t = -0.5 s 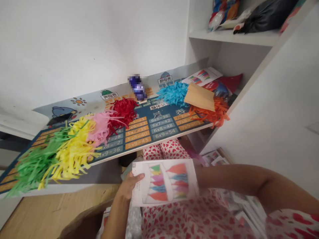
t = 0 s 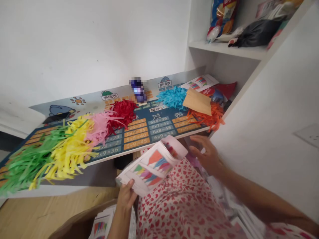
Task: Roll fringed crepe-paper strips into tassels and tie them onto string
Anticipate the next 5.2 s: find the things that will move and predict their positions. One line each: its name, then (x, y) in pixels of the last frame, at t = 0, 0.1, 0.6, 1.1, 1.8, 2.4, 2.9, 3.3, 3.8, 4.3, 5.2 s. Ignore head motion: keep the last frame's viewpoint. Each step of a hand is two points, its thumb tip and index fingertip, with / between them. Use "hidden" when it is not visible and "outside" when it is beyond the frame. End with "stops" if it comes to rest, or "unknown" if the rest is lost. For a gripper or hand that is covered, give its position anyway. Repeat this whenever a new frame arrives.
white printed tassel garland packet: (152, 166) (160, 162) (163, 170) (161, 170) (161, 174) (157, 171) (159, 174) (162, 178) (161, 180) stops
left hand: (139, 179)/(137, 168) (145, 179)/(142, 168) (152, 148)/(154, 143) (143, 152)/(146, 152) (148, 162)/(157, 155) (156, 154)/(156, 160) (161, 152)/(148, 161) (168, 160)/(154, 166) (162, 160)/(155, 175) (158, 170)/(157, 177) (150, 174)/(152, 178)
right hand: (187, 149)/(185, 142) (187, 141)/(185, 134) (163, 143)/(158, 144) (163, 145)/(161, 147) (165, 148)/(163, 152) (167, 154)/(159, 154) (169, 152)/(176, 165) unknown

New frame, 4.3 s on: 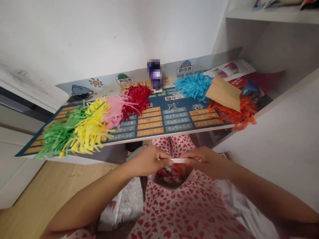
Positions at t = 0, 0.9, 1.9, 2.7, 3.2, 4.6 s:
white printed tassel garland packet: (173, 175) (173, 173) (175, 165) (175, 163) (176, 164) (174, 162)
left hand: (173, 163)/(170, 169) (165, 165)/(165, 168) (159, 166)/(158, 159) (159, 149)/(158, 137) (164, 149)/(166, 140) (171, 143)/(169, 143)
right hand: (184, 161)/(178, 166) (187, 158)/(179, 159) (189, 172)/(196, 156) (187, 152)/(194, 139) (186, 149)/(187, 142) (180, 142)/(180, 142)

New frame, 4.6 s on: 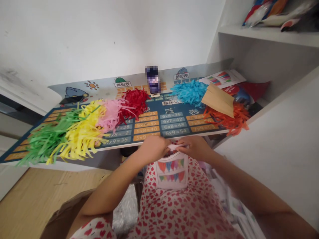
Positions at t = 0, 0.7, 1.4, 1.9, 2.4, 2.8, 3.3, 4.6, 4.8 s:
left hand: (168, 149)/(166, 149) (157, 149)/(158, 151) (158, 146)/(157, 155) (159, 153)/(164, 150) (159, 160)/(160, 154) (163, 153)/(160, 154) (163, 150)/(159, 153) (163, 157)/(165, 154) (162, 156)/(165, 154)
right hand: (177, 148)/(177, 147) (179, 146)/(180, 149) (182, 144)/(179, 144) (180, 145)/(176, 136) (184, 164)/(190, 152) (185, 160)/(192, 157) (189, 155)/(194, 156) (181, 152)/(185, 151) (182, 152)/(184, 151)

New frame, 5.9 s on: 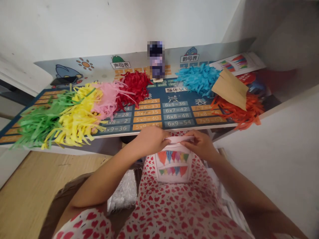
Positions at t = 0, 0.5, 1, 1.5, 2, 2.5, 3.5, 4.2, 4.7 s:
white printed tassel garland packet: (173, 161) (172, 164) (172, 164) (171, 167) (169, 170) (172, 170) (172, 171) (170, 176) (173, 165)
left hand: (169, 141)/(167, 142) (172, 145)/(169, 144) (162, 143)/(160, 147) (163, 152)/(166, 148) (161, 152)/(163, 151) (168, 158)/(168, 149) (157, 156)/(165, 154) (165, 159)/(163, 160) (165, 147)/(159, 151)
right hand: (183, 142)/(183, 139) (182, 145)/(182, 142) (182, 146)/(180, 142) (182, 152)/(177, 148) (179, 156)/(176, 148) (178, 157)/(176, 149) (182, 157)/(178, 153) (175, 162)/(170, 163) (178, 159)/(178, 154)

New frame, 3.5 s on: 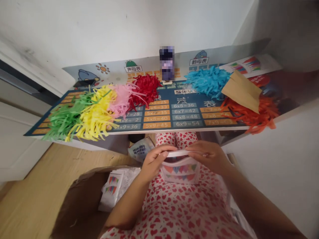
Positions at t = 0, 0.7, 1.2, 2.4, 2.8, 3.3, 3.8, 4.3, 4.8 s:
white printed tassel garland packet: (180, 168) (179, 172) (181, 163) (186, 167) (186, 169) (187, 171) (189, 170) (185, 168) (181, 169)
left hand: (166, 153)/(174, 152) (174, 155)/(172, 157) (174, 145)/(167, 149) (186, 156)/(197, 149) (193, 156)/(200, 153) (191, 160)/(199, 155) (186, 163)/(191, 155) (180, 161)/(182, 157) (176, 162)/(177, 160)
right hand: (190, 155)/(186, 151) (183, 159)/(178, 160) (186, 158)/(186, 153) (189, 160)/(188, 159) (187, 162)/(188, 162) (188, 162)/(185, 158) (193, 162)/(190, 150) (192, 158)/(189, 157) (192, 160)/(190, 157)

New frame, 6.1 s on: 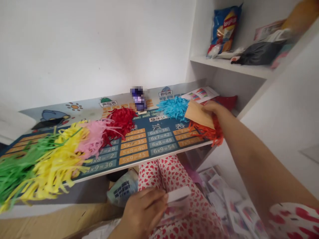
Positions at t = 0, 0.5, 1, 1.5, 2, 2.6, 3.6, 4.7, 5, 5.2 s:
white printed tassel garland packet: (174, 204) (174, 208) (175, 205) (178, 215) (175, 212) (170, 204) (165, 202) (161, 196) (163, 196) (166, 196)
tan paper envelope: hidden (195, 129) (194, 129) (184, 143) (177, 186) (173, 180) (169, 176) (157, 167) (157, 169) (160, 170)
left hand: (164, 206)/(170, 199) (163, 210)/(169, 202) (163, 209)/(169, 200) (168, 215)/(174, 213) (163, 216)/(168, 208) (158, 206)/(164, 198) (154, 202)/(160, 194) (145, 193)/(151, 187) (147, 196)/(152, 190) (149, 198)/(155, 192)

